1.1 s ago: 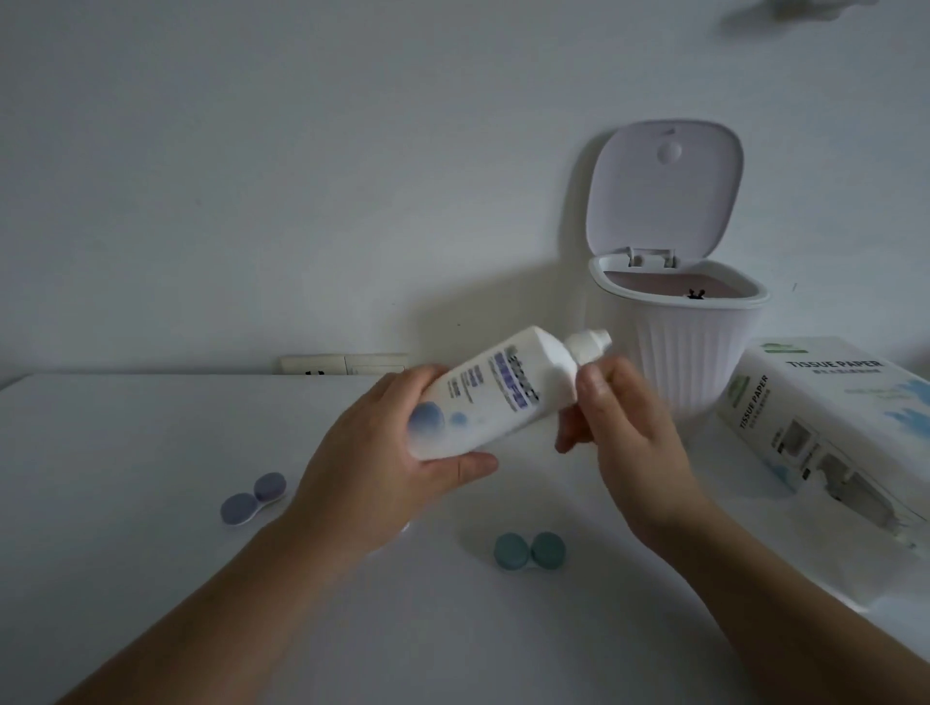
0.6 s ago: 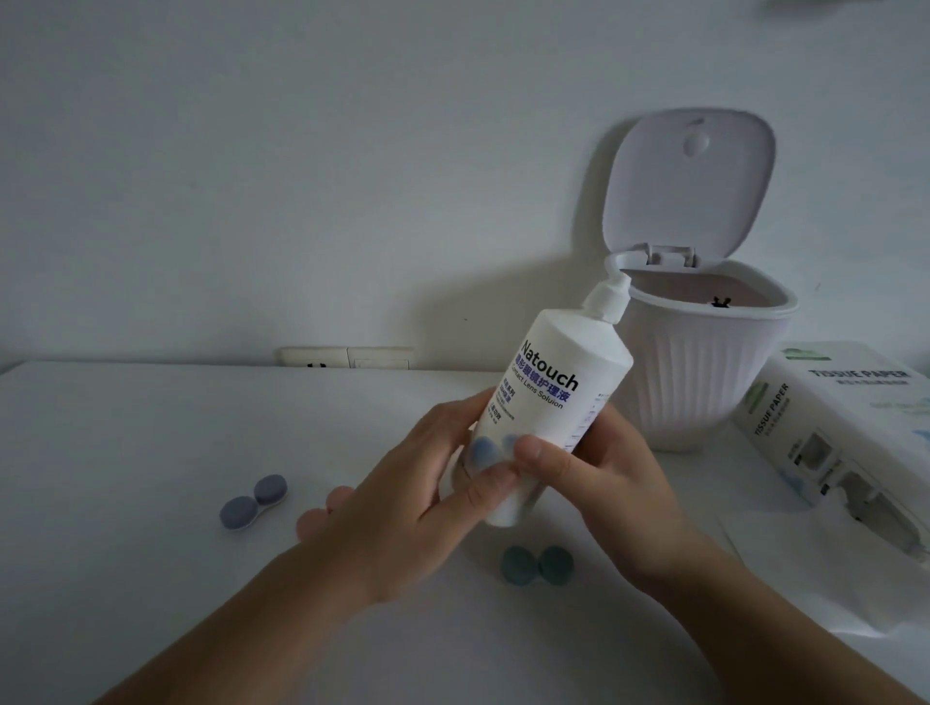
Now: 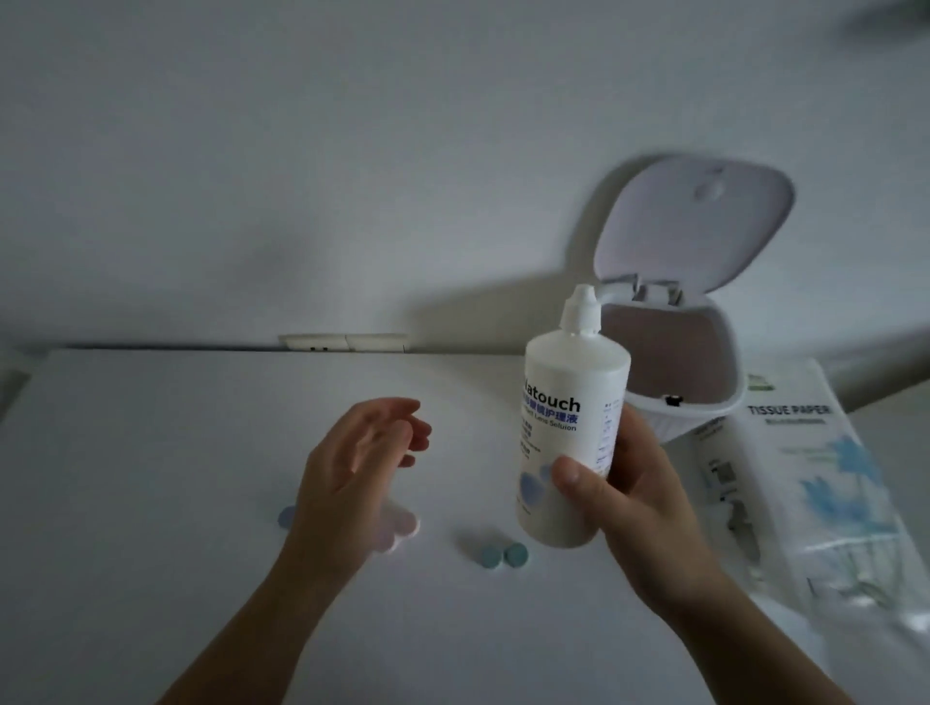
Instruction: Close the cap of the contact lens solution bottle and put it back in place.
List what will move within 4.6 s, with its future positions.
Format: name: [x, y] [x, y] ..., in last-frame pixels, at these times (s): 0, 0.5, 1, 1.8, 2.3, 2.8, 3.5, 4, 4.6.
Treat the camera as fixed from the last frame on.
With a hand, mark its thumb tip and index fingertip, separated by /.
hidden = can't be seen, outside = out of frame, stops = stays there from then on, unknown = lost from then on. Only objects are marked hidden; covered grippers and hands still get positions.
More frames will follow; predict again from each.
white contact lens solution bottle: [571, 429] [819, 584] outside hidden hidden hidden hidden hidden hidden
left hand: [409, 438]/[417, 417] [406, 422]/[434, 409] [657, 491]/[676, 495] outside unknown
right hand: [555, 465]/[556, 397] [831, 624]/[785, 526] outside unknown

